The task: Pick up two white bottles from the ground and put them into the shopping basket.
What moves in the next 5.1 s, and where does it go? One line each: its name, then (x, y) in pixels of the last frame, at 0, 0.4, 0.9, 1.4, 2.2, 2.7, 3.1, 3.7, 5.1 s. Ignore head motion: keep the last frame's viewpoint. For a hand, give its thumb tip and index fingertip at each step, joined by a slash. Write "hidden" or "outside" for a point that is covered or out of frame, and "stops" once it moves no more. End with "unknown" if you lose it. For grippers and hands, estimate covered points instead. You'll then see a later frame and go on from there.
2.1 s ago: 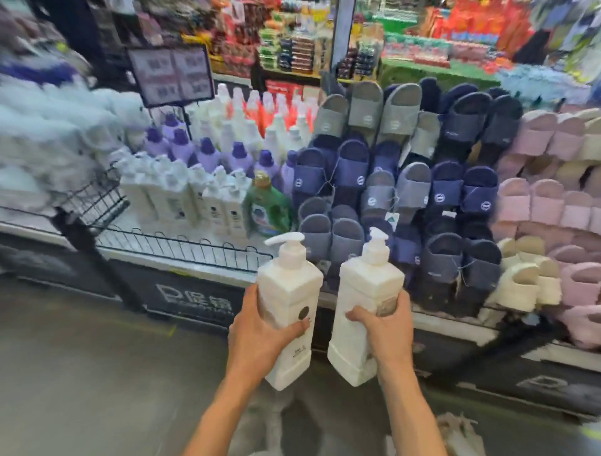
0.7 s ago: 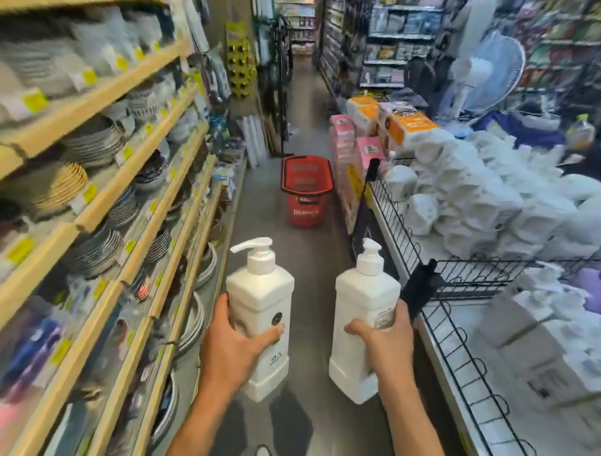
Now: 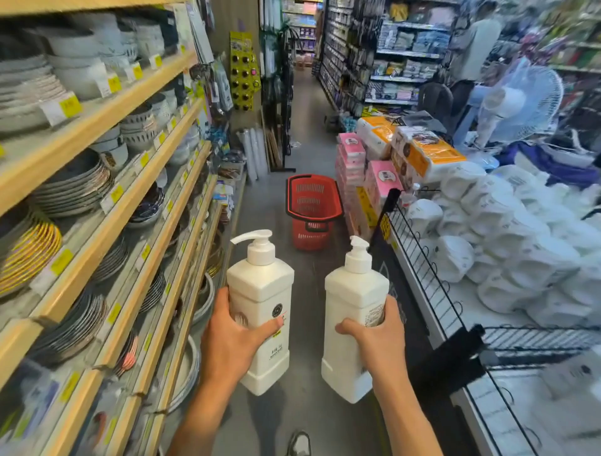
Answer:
white pump bottle: (260, 318) (264, 255) (249, 207) (248, 175) (250, 139) (253, 119) (271, 118) (302, 110) (313, 188)
white pump bottle: (354, 324) (334, 247) (312, 206) (294, 171) (290, 141) (289, 128) (297, 126) (324, 121) (315, 199)
left hand: (284, 323)/(248, 291) (284, 243)/(256, 223) (265, 191)/(242, 181) (257, 161)/(240, 152) (259, 127)/(248, 116) (260, 105)/(251, 101) (278, 107)/(270, 101) (306, 105)/(304, 96) (313, 181)/(319, 179)
right hand: (337, 325)/(364, 296) (321, 237)/(341, 217) (299, 192)/(315, 177) (282, 159)/(295, 145) (282, 128)/(294, 120) (280, 118)/(292, 112) (290, 113)/(302, 113) (318, 111)/(331, 111) (315, 186)/(323, 192)

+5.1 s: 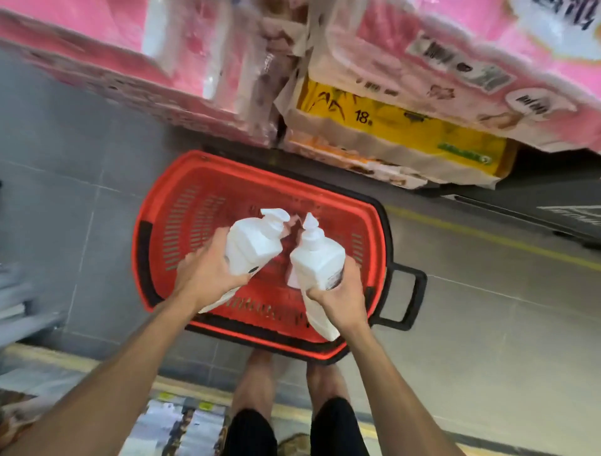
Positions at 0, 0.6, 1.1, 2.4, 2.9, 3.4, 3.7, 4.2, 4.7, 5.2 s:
white pump bottle: (242, 256) (234, 232) (237, 229) outside hidden hidden hidden hidden hidden hidden
white pump bottle: (317, 277) (291, 256) (280, 256) outside hidden hidden hidden hidden hidden hidden
left hand: (252, 275)/(231, 236) (244, 243)/(227, 217) (239, 238)/(232, 219) outside unknown
right hand: (305, 293)/(328, 261) (281, 262)/(299, 240) (282, 257)/(290, 241) unknown

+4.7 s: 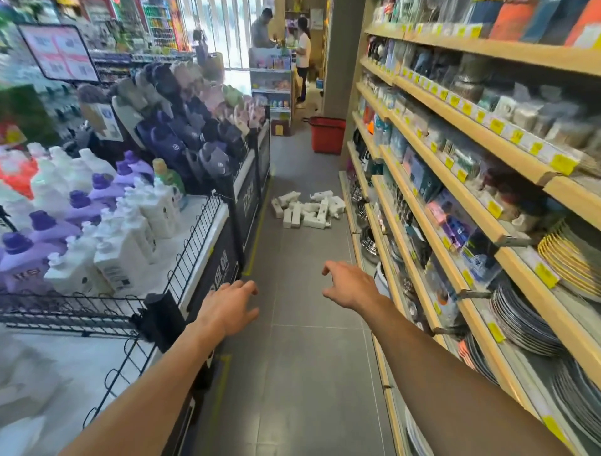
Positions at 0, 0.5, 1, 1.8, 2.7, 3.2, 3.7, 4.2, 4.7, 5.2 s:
left hand: (260, 306)/(256, 288) (254, 247)/(254, 235) (256, 217)/(256, 208) (267, 186)/(265, 180) (279, 155)/(279, 150) (285, 148)/(284, 144) (286, 134)/(285, 131) (290, 129)/(289, 127) stops
right hand: (324, 288)/(324, 271) (301, 241)/(303, 230) (297, 214)/(300, 204) (299, 183)/(301, 176) (305, 152)/(307, 148) (310, 146)/(311, 143) (306, 137)/(307, 134) (312, 132)/(313, 129) (314, 135)/(315, 132) (308, 134)/(309, 133)

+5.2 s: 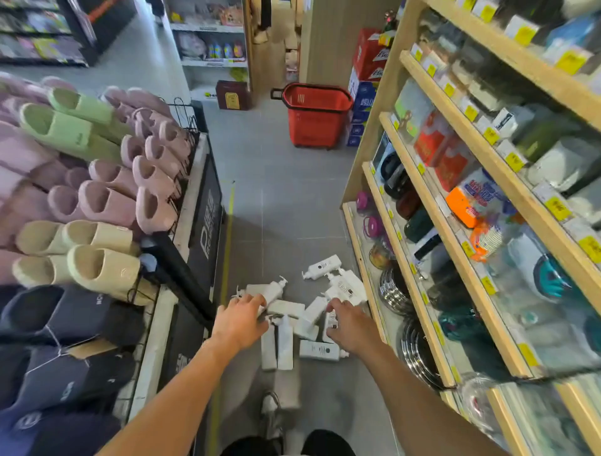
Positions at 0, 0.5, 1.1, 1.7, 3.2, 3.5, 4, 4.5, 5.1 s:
white pump bottle: (269, 346) (269, 346) (269, 346) (267, 336) (215, 318) outside hidden hidden hidden
white pump bottle: (285, 344) (285, 344) (285, 344) (288, 338) (254, 277) (187, 384) outside hidden hidden
left hand: (266, 318)/(263, 302) (262, 306)/(257, 295) (272, 336)/(259, 334) (278, 328)/(261, 327) (228, 303)/(160, 306) outside unknown
right hand: (330, 326)/(330, 310) (301, 323)/(306, 311) (279, 344)/(291, 336) (280, 338)/(288, 328) (249, 290)/(239, 257) (184, 429)/(154, 367) outside unknown

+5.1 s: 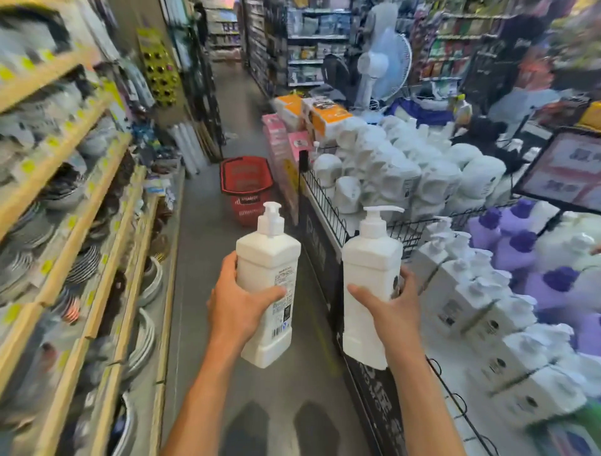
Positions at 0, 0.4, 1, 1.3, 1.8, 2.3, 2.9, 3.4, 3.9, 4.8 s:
white pump bottle: (267, 290) (226, 229) (201, 169) (200, 152) (186, 140) (169, 119) (185, 111) (181, 110) (188, 103) (214, 107)
white pump bottle: (370, 293) (305, 232) (258, 169) (257, 152) (237, 137) (231, 125) (234, 117) (223, 113) (224, 107) (245, 120)
left hand: (285, 291)/(253, 252) (241, 226)/(213, 205) (212, 167)/(190, 149) (210, 150)/(190, 134) (194, 139)/(177, 128) (178, 126)/(170, 106) (192, 116)/(188, 100) (187, 112)/(184, 101) (193, 104)/(193, 96) (217, 108)/(223, 105)
right hand: (351, 286)/(390, 261) (291, 230)/(320, 209) (248, 168)/(273, 153) (247, 153)/(269, 140) (226, 139)/(246, 126) (222, 133)/(234, 115) (224, 121)/(236, 107) (214, 117)/(227, 106) (217, 111)/(231, 103) (240, 123)/(250, 118)

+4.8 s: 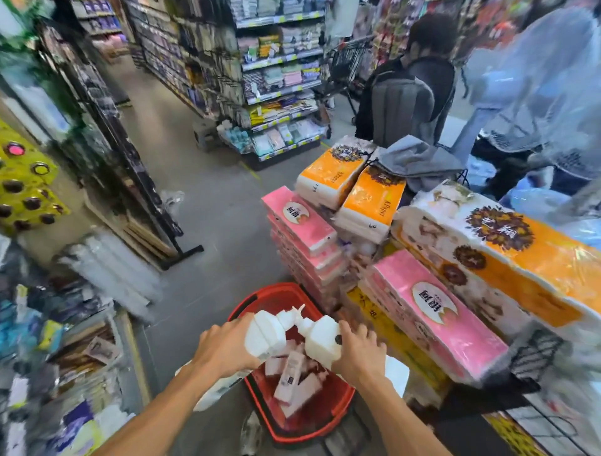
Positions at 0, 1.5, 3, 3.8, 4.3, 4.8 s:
white pump bottle: (242, 355) (265, 321) (278, 333) (268, 314) hidden hidden
white pump bottle: (349, 355) (312, 371) (305, 367) (302, 382) (302, 382) hidden
left hand: (257, 362)/(255, 318) (268, 331)/(283, 312) (275, 334)/(282, 327) (297, 304)/(309, 291) (365, 342)/(388, 330) outside
right hand: (333, 363)/(341, 324) (296, 366)/(323, 362) (298, 367)/(311, 365) (323, 332)/(339, 321) (393, 376)/(417, 370) outside

